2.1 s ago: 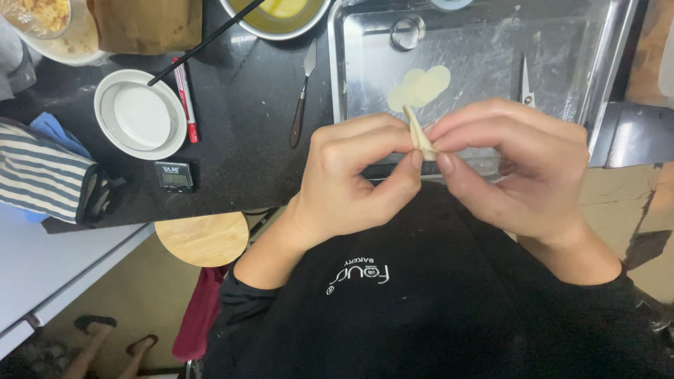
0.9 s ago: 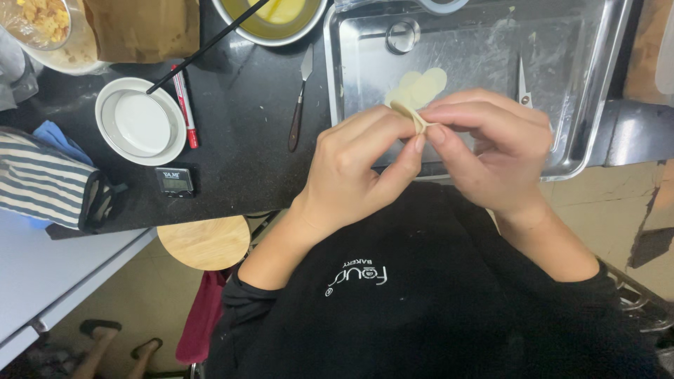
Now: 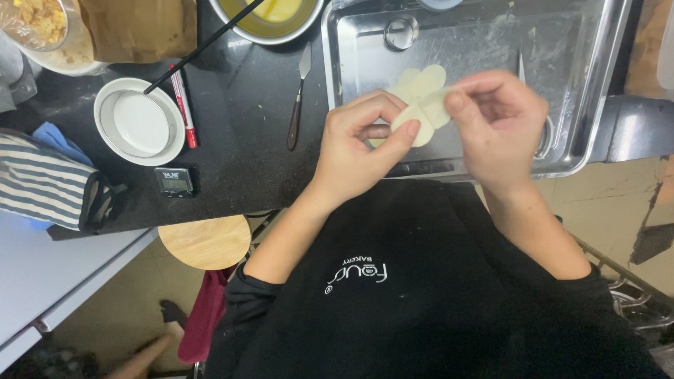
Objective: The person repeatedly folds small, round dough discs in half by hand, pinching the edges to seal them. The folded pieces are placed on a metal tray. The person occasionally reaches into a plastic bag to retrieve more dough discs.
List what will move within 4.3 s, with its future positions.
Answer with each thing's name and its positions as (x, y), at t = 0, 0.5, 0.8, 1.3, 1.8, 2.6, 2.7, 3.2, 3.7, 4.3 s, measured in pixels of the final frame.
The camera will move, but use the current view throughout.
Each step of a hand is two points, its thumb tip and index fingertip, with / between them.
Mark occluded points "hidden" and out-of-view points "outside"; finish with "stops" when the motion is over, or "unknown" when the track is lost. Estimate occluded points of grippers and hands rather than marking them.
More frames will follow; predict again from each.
layered dough disc: (414, 124) (398, 108) (421, 118) (430, 125) (454, 113) (432, 132) (432, 133) (430, 133) (424, 131) (414, 131)
left hand: (411, 127)/(407, 130) (398, 107)/(402, 90) (415, 129)/(418, 114) (427, 127)/(428, 115) (441, 150)/(449, 116) (434, 160)/(436, 153) (432, 161)/(435, 154) (432, 164)/(437, 153) (430, 164)/(431, 149) (416, 161)/(410, 153)
right hand: (451, 97)/(456, 97) (426, 113)/(426, 92) (434, 112)/(440, 106) (443, 117)/(453, 103) (453, 139)/(465, 114) (457, 151)/(453, 134) (458, 151)/(454, 135) (456, 155)/(453, 139) (447, 154)/(444, 136) (432, 146)/(429, 132)

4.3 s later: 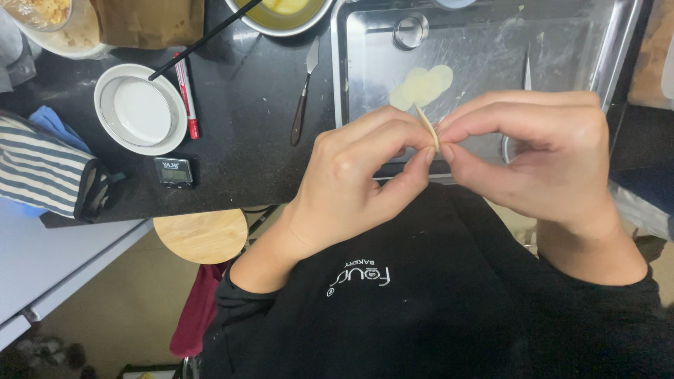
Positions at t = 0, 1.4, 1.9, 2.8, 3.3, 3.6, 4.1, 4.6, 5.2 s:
layered dough disc: (429, 126) (427, 124) (419, 121) (428, 96) (407, 107) hidden hidden hidden hidden
pile of thin dough discs: (422, 85) (422, 85) (422, 85) (422, 85) (422, 85) (433, 73) (412, 86) outside outside
left hand: (430, 157)/(424, 149) (428, 160)/(420, 150) (424, 150)/(424, 140) (419, 112)/(421, 103) (416, 96)/(418, 93) (407, 83)/(409, 67) (384, 96)/(384, 81) outside outside
right hand: (445, 143)/(444, 128) (441, 144)/(437, 129) (436, 142)/(435, 123) (440, 94)/(443, 92) (420, 81)/(431, 59) (400, 93)/(431, 50) (391, 105)/(390, 89) (437, 24)/outside outside

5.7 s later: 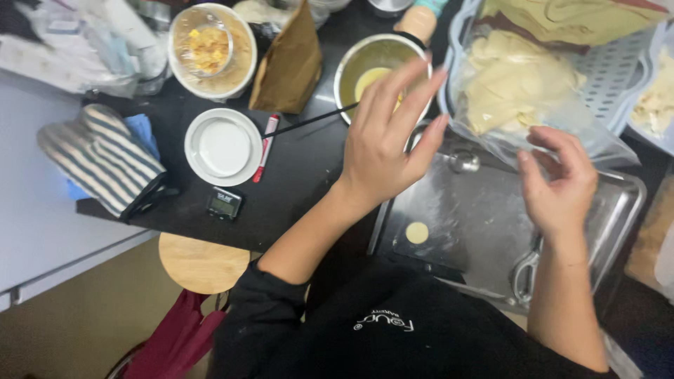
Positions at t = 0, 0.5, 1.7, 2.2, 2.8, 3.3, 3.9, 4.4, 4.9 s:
layered dough disc: (417, 233) (425, 240) (472, 212) (483, 216) (487, 220) (490, 225) (495, 215) (505, 221) (545, 231)
left hand: (433, 124)/(429, 86) (420, 248)/(431, 230) (471, 235)/(474, 226) (489, 238)/(491, 229) (493, 245)/(496, 233) (491, 244)/(496, 233) (492, 237)/(493, 223) (503, 240)/(508, 227) (545, 250)/(554, 239)
right hand: (523, 152)/(535, 134) (458, 237)/(461, 224) (483, 236)/(484, 227) (495, 237)/(495, 230) (503, 240)/(502, 234) (501, 253)/(510, 235) (504, 232)/(509, 228) (517, 246)/(521, 236) (547, 259)/(570, 249)

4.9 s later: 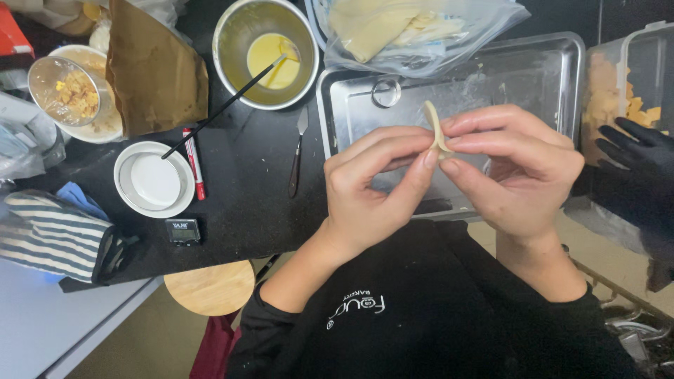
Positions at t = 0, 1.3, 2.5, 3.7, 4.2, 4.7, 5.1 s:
layered dough disc: (435, 128) (426, 144) (406, 155) (421, 160) (425, 161) (411, 159) (375, 141)
left hand: (432, 148)/(433, 133) (429, 177)/(430, 163) (417, 185)/(412, 175) (428, 187)/(423, 175) (427, 186)/(425, 174) (401, 168)/(395, 170) (376, 159)/(376, 153)
right hand: (441, 155)/(453, 136) (443, 170)/(445, 158) (432, 176)/(430, 163) (438, 183)/(441, 171) (435, 177)/(436, 155) (431, 125)/(431, 128) (414, 106)/(419, 101)

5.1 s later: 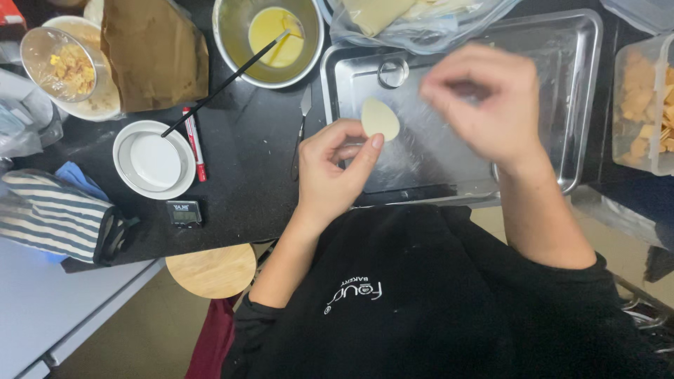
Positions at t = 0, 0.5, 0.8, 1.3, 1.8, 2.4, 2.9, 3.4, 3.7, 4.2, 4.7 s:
layered dough disc: (379, 120) (411, 135) (412, 138) (414, 139) (414, 143) (415, 147) (416, 146) (405, 132) (388, 122) (396, 137) (400, 144)
left hand: (380, 139)/(380, 133) (414, 164)/(417, 155) (417, 166)/(418, 157) (419, 172)/(419, 159) (419, 173)/(419, 164) (421, 178)/(418, 170) (418, 178)/(410, 164) (411, 159)/(409, 152) (381, 135)/(377, 137) (398, 160)/(401, 153) (405, 170)/(406, 161)
right hand: (420, 84)/(426, 79) (430, 156)/(431, 144) (433, 157)/(432, 144) (435, 159)/(434, 146) (433, 157)/(429, 144) (439, 164)/(435, 152) (435, 163)/(433, 151) (419, 150)/(422, 138) (419, 35)/(424, 42) (418, 152)/(415, 139) (426, 163)/(422, 148)

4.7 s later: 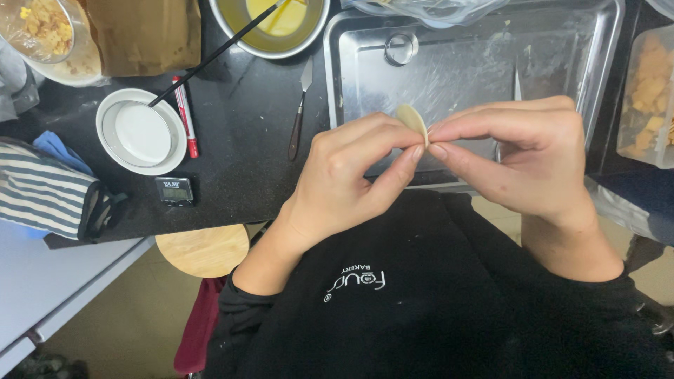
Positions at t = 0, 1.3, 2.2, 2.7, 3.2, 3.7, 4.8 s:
left hand: (418, 153)/(419, 142) (425, 160)/(420, 153) (423, 163)/(414, 157) (417, 166)/(413, 161) (416, 138)/(411, 135) (419, 148)/(425, 136) (422, 155)/(419, 143)

